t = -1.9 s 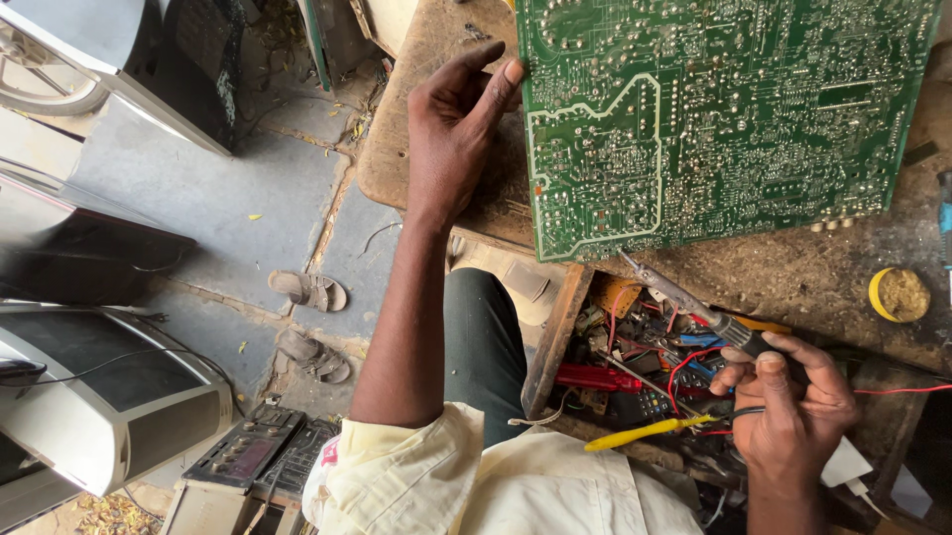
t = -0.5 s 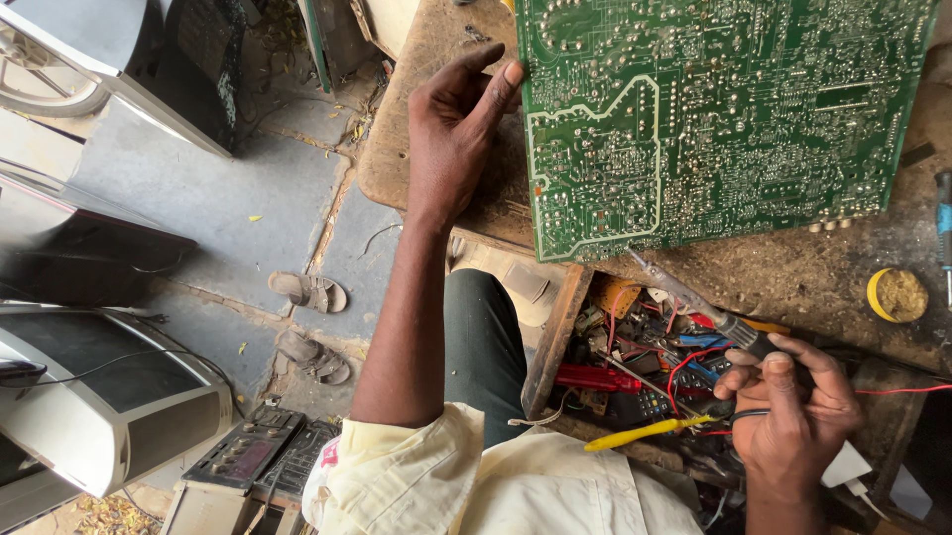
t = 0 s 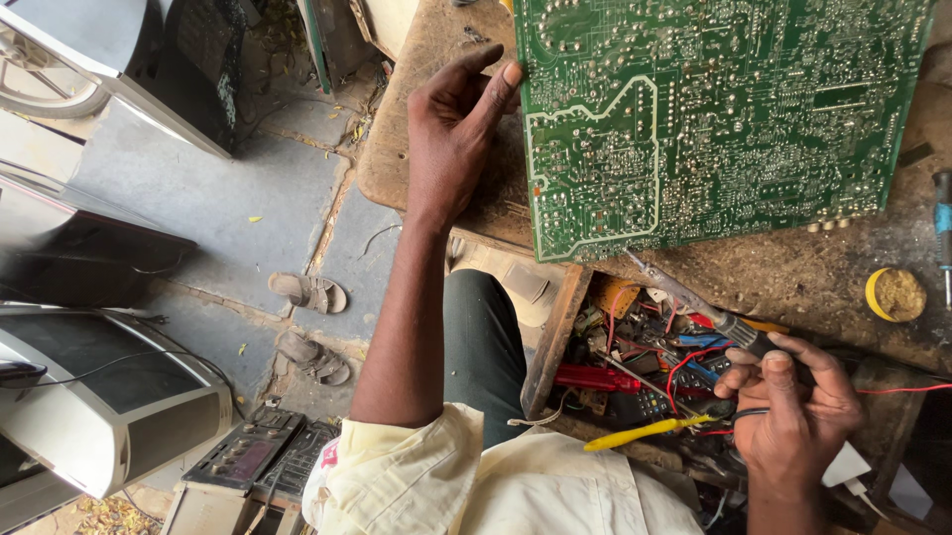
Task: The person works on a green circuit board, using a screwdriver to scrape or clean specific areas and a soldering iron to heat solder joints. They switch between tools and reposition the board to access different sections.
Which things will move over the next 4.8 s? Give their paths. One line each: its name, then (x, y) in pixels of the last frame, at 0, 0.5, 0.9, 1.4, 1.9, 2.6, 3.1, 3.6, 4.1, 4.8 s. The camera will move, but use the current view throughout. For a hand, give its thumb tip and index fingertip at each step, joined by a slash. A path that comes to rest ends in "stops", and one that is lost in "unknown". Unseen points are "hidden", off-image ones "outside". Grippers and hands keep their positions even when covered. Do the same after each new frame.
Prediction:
soldering iron: (733, 328) (808, 339) (846, 347) (812, 337) (811, 337) (812, 336) (813, 341) (821, 341) (807, 338) (812, 336)
right hand: (777, 359)/(777, 350) (849, 381)/(842, 374) (895, 388)/(887, 383) (858, 373)/(857, 366) (854, 372)/(851, 361) (857, 370)/(852, 361) (862, 372)/(854, 371) (868, 374)/(857, 370) (860, 372)/(853, 364) (859, 371)/(855, 362)

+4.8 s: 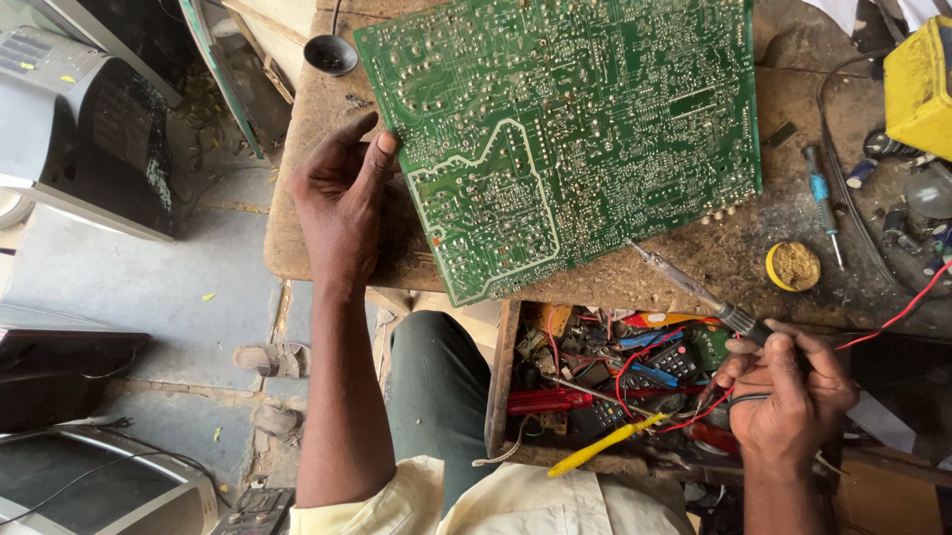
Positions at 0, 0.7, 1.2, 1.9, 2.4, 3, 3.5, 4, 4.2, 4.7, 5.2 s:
green circuit board: (573, 131) (566, 135) (532, 132) (537, 134) (569, 146) (588, 151) (637, 161) (624, 164) (625, 163) (609, 211) (601, 240)
soldering iron: (732, 315) (750, 324) outside outside hidden hidden hidden hidden hidden hidden hidden
left hand: (390, 139)/(378, 112) (389, 141)/(379, 116) (373, 153)/(363, 130) (366, 157)/(358, 139) (393, 158)/(385, 131) (413, 158)/(411, 128) (433, 180)/(423, 135) (421, 173)/(411, 141) (417, 171)/(410, 139) (411, 172)/(397, 143) (413, 171)/(368, 155)
right hand: (778, 340)/(773, 333) (796, 352)/(791, 346) outside outside (898, 294)/(918, 281) (751, 196)/(778, 160) (765, 276)/(791, 252) (762, 267)/(780, 245) (763, 271)/(785, 246) (745, 419)/(753, 410) (728, 447)/(732, 442)

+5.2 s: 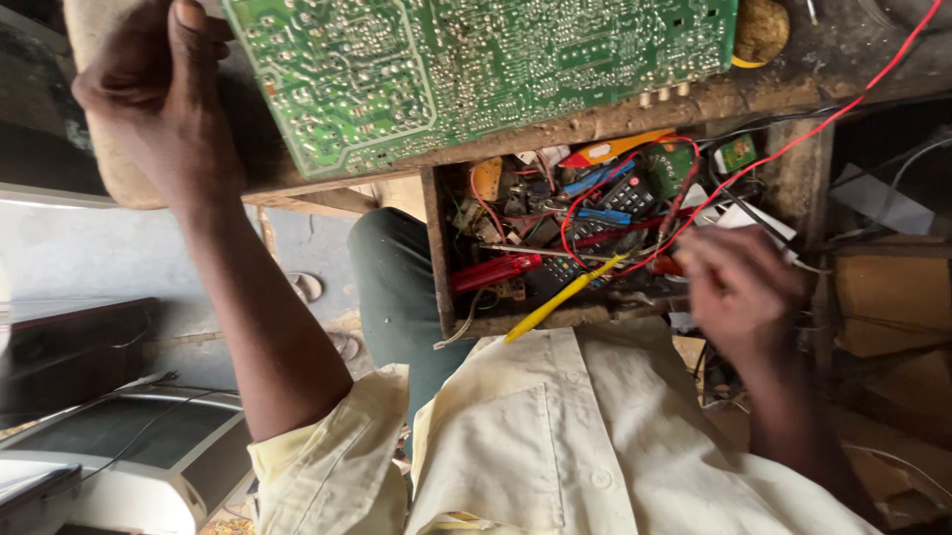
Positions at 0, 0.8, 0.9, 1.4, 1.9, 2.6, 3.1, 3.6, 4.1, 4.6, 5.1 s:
green circuit board: (491, 30) outside outside outside outside outside outside outside outside outside outside
yellow toothbrush: (562, 297) (677, 242) (644, 215) (487, 190) (457, 201) (499, 192) (529, 199) (498, 191) (457, 202) (498, 193) (533, 176)
left hand: outside outside (235, 6)/outside (244, 17)/outside (242, 17)/outside (245, 18)/outside (241, 16)/outside (241, 12)/outside (237, 7)/outside stops
right hand: (689, 250)/(690, 243) (690, 261)/(664, 217) (647, 248)/(650, 191) (528, 207)/(512, 153) (502, 214)/(485, 164) (529, 207)/(518, 176) (563, 204)/(561, 163) (541, 201)/(534, 151) (496, 209)/(469, 176) (538, 207)/(512, 164) (568, 190)/(557, 171)

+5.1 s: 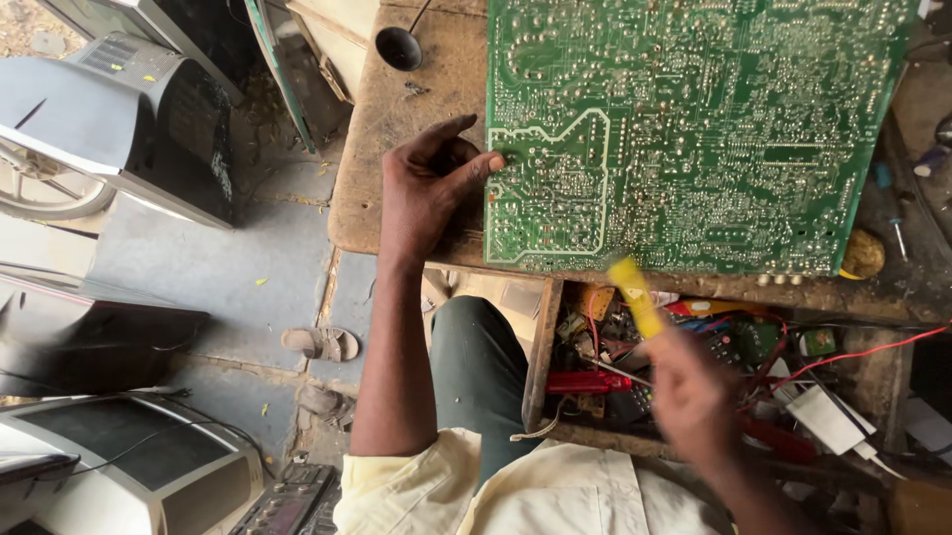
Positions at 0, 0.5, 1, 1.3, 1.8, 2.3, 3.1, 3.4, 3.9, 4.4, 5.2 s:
green circuit board: (687, 129) (682, 134) (651, 157) (655, 155) (685, 131) (683, 130) (683, 130) (685, 129) (684, 130) (682, 131) (646, 146)
yellow toothbrush: (649, 320) (602, 350) (661, 352) stops
small blue screwdriver: (884, 177) (884, 177) (884, 177) (884, 177) (802, 257) (710, 348) (668, 334) (664, 334) (667, 336) (696, 345) (877, 204)
left hand: (497, 159)/(473, 115) (493, 160)/(470, 119) (488, 163)/(462, 123) (486, 162)/(460, 122) (495, 154)/(470, 111) (490, 152)/(469, 112) (488, 149)/(465, 108) (487, 147)/(464, 108) (485, 145)/(464, 109) (476, 141)/(461, 112) (465, 148)/(449, 121)
right hand: (678, 340)/(675, 322) (647, 362)/(640, 325) (760, 352)/(757, 342) (906, 235)/(937, 218) (922, 262)/(927, 251) (681, 316)/(700, 313) (651, 305)/(650, 304) (640, 309)/(661, 307) (636, 312)/(666, 310) (685, 325)/(704, 321) outside

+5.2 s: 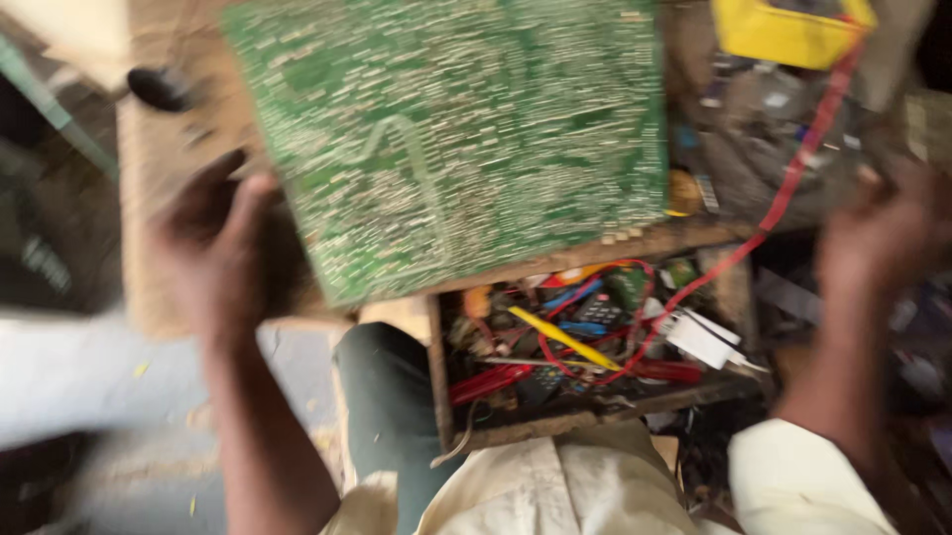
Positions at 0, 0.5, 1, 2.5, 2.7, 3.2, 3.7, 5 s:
green circuit board: (469, 131) (497, 118) (495, 118) stops
left hand: (270, 181)/(244, 153) (317, 180)/(273, 141) (312, 175)/(276, 138) (295, 170)/(259, 132) stops

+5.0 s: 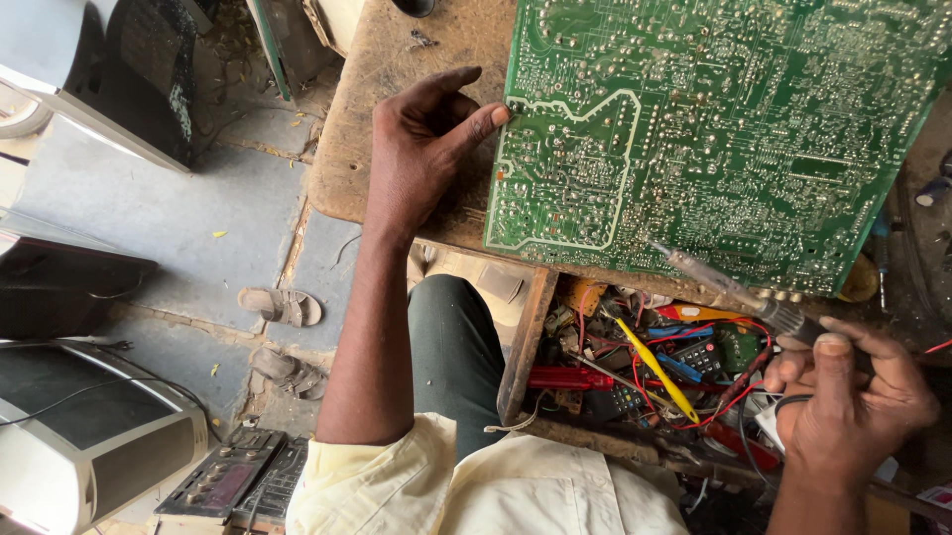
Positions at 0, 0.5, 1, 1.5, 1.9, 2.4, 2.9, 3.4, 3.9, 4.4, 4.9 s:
green circuit board: (714, 132) (714, 133) (712, 133) (673, 135) (659, 143) (683, 136) (713, 135) stops
soldering iron: (776, 314) (772, 320) (768, 325) outside outside (951, 412) (767, 339) (757, 333) stops
left hand: (499, 114)/(479, 67) (499, 113)/(478, 68) (497, 113)/(475, 66) (480, 120)/(458, 82) (485, 119)/(464, 84) (479, 119)/(459, 86) (496, 113)/(477, 74) stops
right hand: (825, 337)/(822, 336) (815, 337)/(807, 346) (827, 345)/(817, 353) outside outside outside (821, 371)/(814, 372) (803, 360)/(794, 365) stops

